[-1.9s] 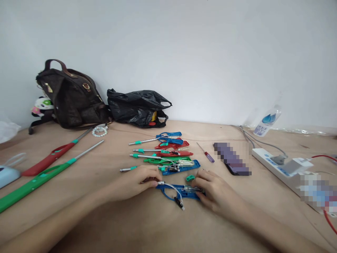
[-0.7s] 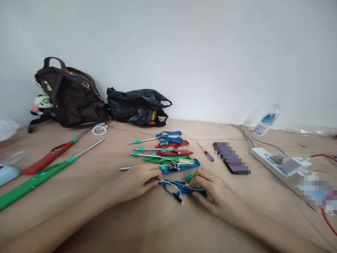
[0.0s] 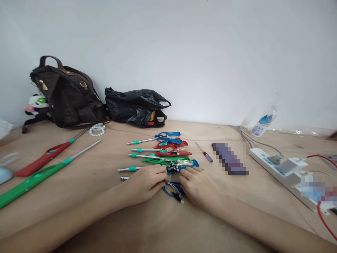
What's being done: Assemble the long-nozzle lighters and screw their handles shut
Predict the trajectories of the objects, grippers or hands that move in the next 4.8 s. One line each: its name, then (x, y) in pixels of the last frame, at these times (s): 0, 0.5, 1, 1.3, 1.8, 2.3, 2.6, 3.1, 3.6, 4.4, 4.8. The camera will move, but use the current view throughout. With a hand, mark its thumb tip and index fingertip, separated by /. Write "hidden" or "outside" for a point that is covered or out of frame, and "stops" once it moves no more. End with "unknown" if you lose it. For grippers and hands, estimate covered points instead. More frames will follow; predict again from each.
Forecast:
right hand: (182, 181)/(182, 186) (184, 180)/(181, 184) (184, 180)/(181, 184) (185, 180)/(181, 184) (184, 181)/(181, 184) (185, 182)/(182, 185) (187, 180)/(183, 185) (187, 181)/(184, 185) (187, 184)/(179, 183) (188, 183)/(181, 181) (190, 183)/(185, 185)

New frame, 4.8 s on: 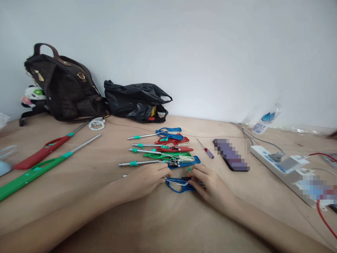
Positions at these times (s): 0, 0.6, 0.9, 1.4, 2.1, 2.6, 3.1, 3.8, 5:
left hand: (164, 178)/(168, 183) (164, 177)/(162, 184) (164, 177)/(163, 184) (165, 176)/(163, 184) (164, 177)/(162, 186) (163, 178)/(164, 186) (164, 177)/(160, 187) (173, 176)/(175, 182) (174, 179)/(174, 182)
right hand: (191, 178)/(186, 180) (192, 178)/(185, 180) (191, 178)/(189, 182) (187, 182)/(192, 187) (190, 185)/(192, 189) stops

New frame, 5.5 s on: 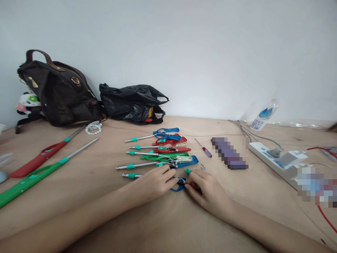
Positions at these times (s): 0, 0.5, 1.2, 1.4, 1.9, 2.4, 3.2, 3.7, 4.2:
green plastic trigger: (188, 171) (188, 171) (173, 161) (173, 168) (170, 173) (173, 170) (175, 184) (177, 186) (178, 185)
left hand: (171, 181)/(176, 181) (182, 169)/(188, 172) (178, 166)/(180, 162) (179, 172)/(173, 166) (177, 179)/(180, 180) (177, 177)/(178, 171) (176, 186)/(175, 188) (171, 181)/(174, 191) (175, 179)/(181, 185)

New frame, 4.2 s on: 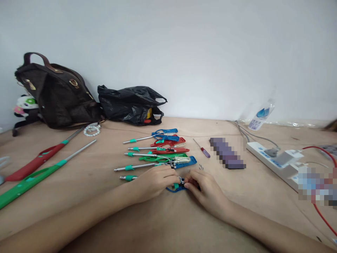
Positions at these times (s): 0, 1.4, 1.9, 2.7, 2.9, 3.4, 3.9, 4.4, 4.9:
blue long-nozzle lighter body: (175, 184) (176, 185) (178, 184) (177, 184) (177, 183) (170, 182) (171, 183) (171, 183) (168, 183)
left hand: (173, 180)/(179, 186) (175, 179)/(180, 186) (176, 184)/(175, 189) (175, 188)/(174, 190) (170, 191)/(179, 190) (166, 174)/(171, 178) (166, 176)/(169, 182) (166, 176)/(168, 182) (161, 173)/(164, 179)
right hand: (188, 183)/(187, 187) (188, 181)/(188, 187) (188, 183)/(188, 190) (186, 189)/(186, 197) (186, 193)/(186, 200) (184, 188)/(180, 187) (184, 188)/(180, 187) stops

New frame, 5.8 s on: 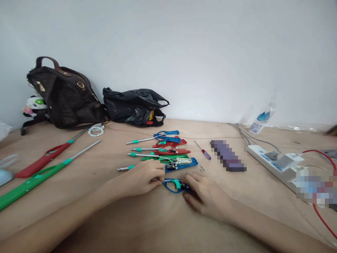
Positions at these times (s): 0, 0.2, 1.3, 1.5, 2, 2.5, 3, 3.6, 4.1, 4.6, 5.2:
blue handle cover: (182, 165) (182, 165) (184, 160) (184, 164) (185, 177) (184, 185) (184, 185) (184, 186) (183, 187) (183, 187) (175, 187)
left hand: (161, 180)/(160, 185) (162, 181)/(160, 185) (161, 165)/(167, 160) (162, 165)/(167, 160) (163, 175)/(164, 175) (161, 182)/(163, 182) (162, 181)/(164, 181) (160, 183)/(162, 183) (159, 184)/(160, 185) (159, 183)/(165, 181) (167, 183)/(172, 189)
right hand: (187, 194)/(183, 190) (189, 188)/(186, 185) (196, 153)/(195, 157) (194, 154)/(193, 158) (194, 185)/(192, 176) (195, 190)/(193, 185) (194, 189)/(192, 184) (193, 191)/(189, 186) (192, 190)/(191, 188) (193, 194)/(182, 179) (172, 191)/(172, 188)

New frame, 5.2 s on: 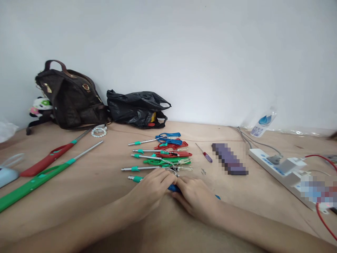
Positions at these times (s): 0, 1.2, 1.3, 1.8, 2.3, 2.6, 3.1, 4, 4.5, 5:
blue long-nozzle lighter body: (173, 187) (191, 176) (189, 176) (179, 176) (166, 182) (163, 187) (162, 188) (161, 183) stops
blue handle cover: (176, 188) (193, 176) (191, 176) (181, 177) (181, 185) (178, 188) (190, 189) (190, 184) stops
left hand: (169, 185)/(174, 191) (155, 167)/(155, 168) (159, 170)/(158, 171) (172, 172)/(169, 178) (161, 176)/(157, 183) (160, 179)/(159, 183) (188, 193)/(193, 182) (187, 187)/(185, 191) stops
right hand: (174, 193)/(174, 190) (190, 178)/(193, 180) (187, 179)/(190, 181) (177, 178)/(180, 182) (190, 184)/(188, 177) (210, 166)/(208, 169) (207, 171)/(203, 176) (195, 179)/(194, 184) (198, 178)/(194, 185) (194, 182)/(194, 187)

